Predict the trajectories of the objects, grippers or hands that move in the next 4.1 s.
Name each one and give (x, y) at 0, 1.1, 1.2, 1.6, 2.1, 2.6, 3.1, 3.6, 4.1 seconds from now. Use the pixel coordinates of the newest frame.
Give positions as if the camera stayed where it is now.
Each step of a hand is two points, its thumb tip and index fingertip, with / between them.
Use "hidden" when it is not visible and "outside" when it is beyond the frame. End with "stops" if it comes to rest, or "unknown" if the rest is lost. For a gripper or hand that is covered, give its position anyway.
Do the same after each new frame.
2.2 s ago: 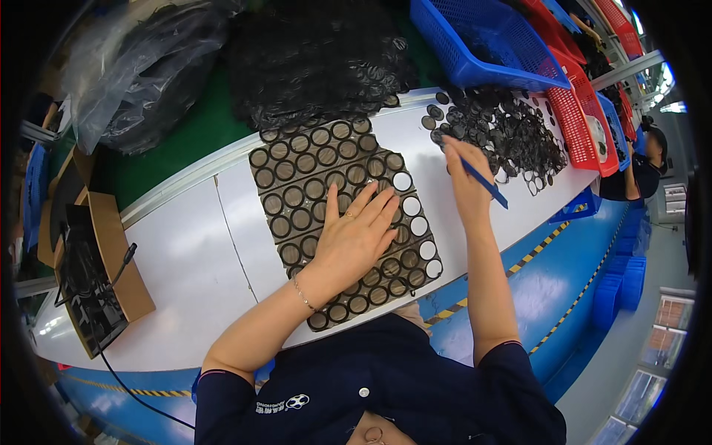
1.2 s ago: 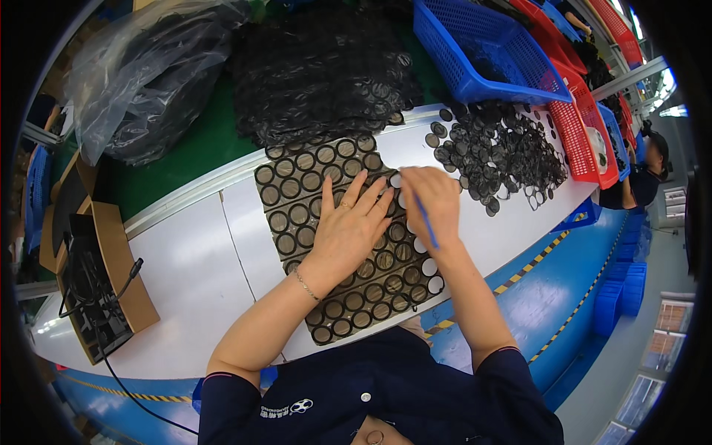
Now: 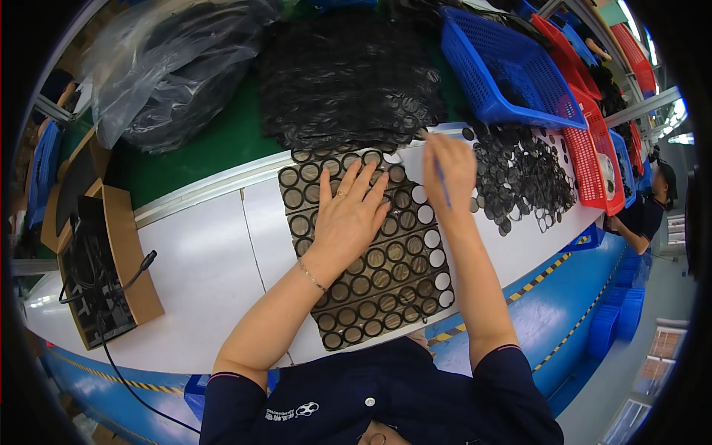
blue tweezers: (441, 178) (441, 190) (441, 189) (407, 213) (452, 218) (446, 220) (471, 237) (450, 242) (499, 231)
right hand: (426, 148)/(427, 137) (403, 178)/(400, 172) (402, 178)/(399, 172) (395, 184)/(396, 172) (413, 204)/(408, 197) (407, 207)/(406, 197) (433, 217)/(428, 210) (411, 228)/(410, 220) (475, 201)/(480, 189)

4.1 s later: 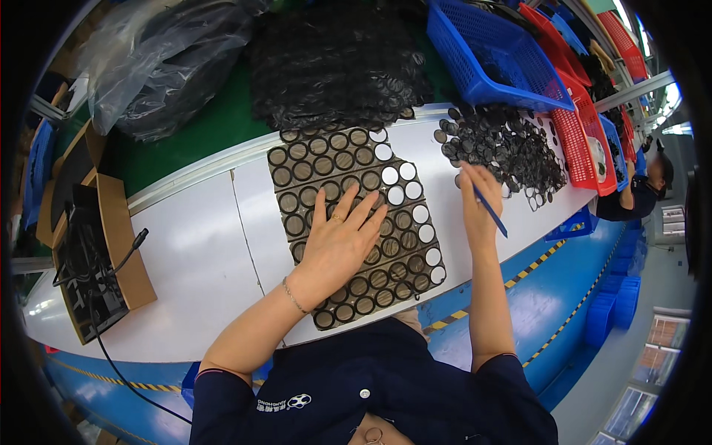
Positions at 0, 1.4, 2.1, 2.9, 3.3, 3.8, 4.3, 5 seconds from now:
blue tweezers: (486, 206) (446, 259) (490, 248) (444, 301) (487, 276) (460, 303) (499, 261) (442, 312)
small dark mesh disc: hidden hidden (413, 262) (411, 264) (463, 223) stops
small dark mesh disc: hidden hidden (419, 281) (419, 281) (419, 281) (417, 281) (517, 210) (517, 210)
left hand: (372, 235)/(383, 210) (375, 274)/(391, 252) (376, 283)/(396, 263) (375, 286)/(398, 270) (380, 293)/(403, 281) (379, 296)/(404, 288) (378, 300)/(405, 291) (366, 313)/(389, 297)
right hand: (461, 177)/(465, 165) (409, 245)/(406, 236) (456, 222)/(456, 212) (412, 275)/(414, 262) (453, 252)/(454, 241) (420, 289)/(420, 280) (480, 231)/(482, 219) (401, 299)/(401, 288)

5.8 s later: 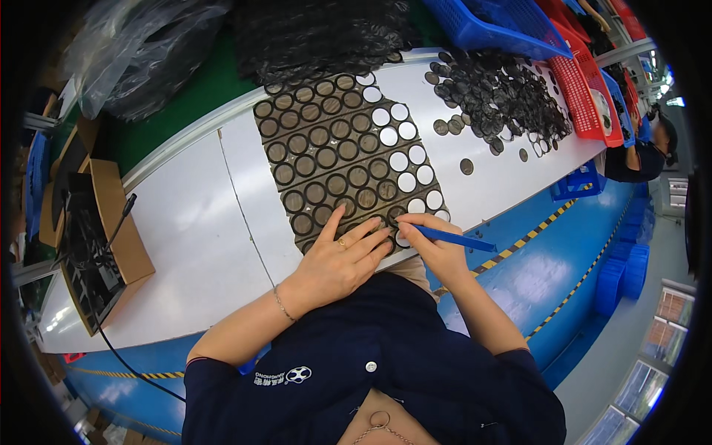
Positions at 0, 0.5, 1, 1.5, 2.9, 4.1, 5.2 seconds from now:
blue tweezers: (451, 237) (442, 246) (454, 204) (442, 206) (406, 220) (470, 132) (420, 137)
left hand: (370, 266)/(389, 246) (370, 265)/(389, 247) (370, 245)/(380, 220) (370, 245)/(377, 218) (358, 217)/(363, 180) (351, 202)/(349, 163) (334, 159)/(331, 121)
right hand: (402, 228)/(398, 218) (398, 231)/(398, 219) (406, 192)/(402, 186) (392, 198)/(390, 192) (391, 176)/(387, 159) (425, 108)/(424, 98) (394, 109)/(397, 99)

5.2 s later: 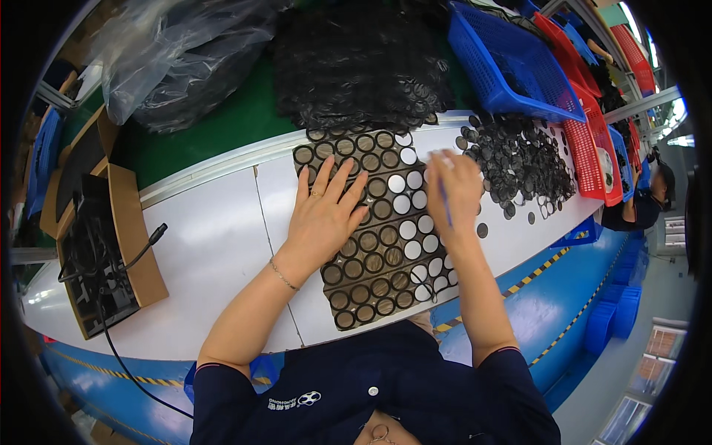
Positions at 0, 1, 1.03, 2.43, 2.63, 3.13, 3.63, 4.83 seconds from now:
blue tweezers: (445, 200) (399, 203) (404, 202) (440, 162) (434, 156) (395, 180) (431, 156) (454, 169)
left hand: (363, 211)/(365, 174) (362, 212)/(367, 176) (362, 212)/(366, 177) (375, 189)/(377, 157) (372, 186)/(368, 153) (369, 187)/(363, 154) (360, 173)/(349, 142) (356, 170)/(349, 141)
right hand: (425, 170)/(429, 160) (396, 162)/(396, 152) (402, 158)/(402, 150) (397, 149)/(393, 145) (392, 145)/(388, 141) (393, 149)/(394, 138) (391, 144)/(387, 137) (415, 153)/(413, 147)

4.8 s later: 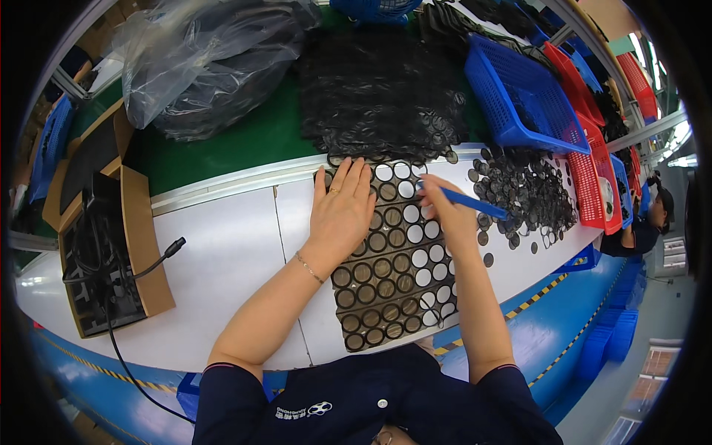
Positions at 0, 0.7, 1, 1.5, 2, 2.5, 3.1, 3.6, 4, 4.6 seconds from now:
blue tweezers: (465, 200) (432, 202) (454, 208) (442, 236) (435, 234) (503, 225) (436, 257) (434, 262) (485, 232) (444, 282)
left hand: (372, 197)/(366, 168) (371, 197)/(366, 168) (370, 197)/(365, 168) (372, 198)/(366, 168) (374, 199)/(368, 169) (375, 199)/(369, 169) (375, 241)/(375, 208) (375, 285)/(382, 249) (376, 284)/(382, 252) (374, 290)/(385, 270)
right hand: (430, 184)/(427, 177) (391, 193)/(390, 187) (447, 181)/(450, 171) (403, 224)/(397, 215) (394, 225)/(390, 217) (487, 200)/(489, 192) (400, 244)/(394, 233) (398, 248)/(396, 236) (469, 208)/(472, 195) (404, 271)/(400, 259)

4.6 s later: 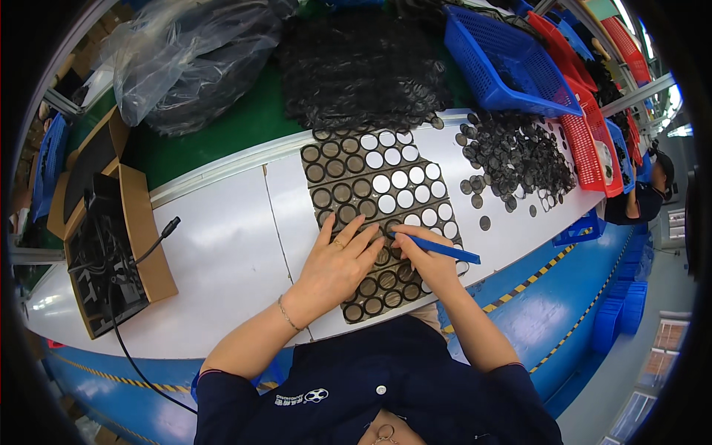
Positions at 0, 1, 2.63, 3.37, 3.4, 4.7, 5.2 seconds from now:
blue tweezers: (439, 248) (445, 267) (442, 268) (409, 298) (409, 301) (495, 245) (500, 250)
left hand: (369, 261)/(379, 240) (369, 271)/(383, 258) (373, 282)/(386, 259) (374, 286)/(385, 263) (374, 286)/(384, 264) (373, 300)/(393, 284) (381, 307)/(397, 297)
right hand: (398, 239)/(393, 228) (404, 255)/(398, 248) (402, 253)/(398, 245) (398, 257)/(401, 246) (399, 255)/(401, 244) (466, 216)/(469, 208) (466, 236)/(459, 231)

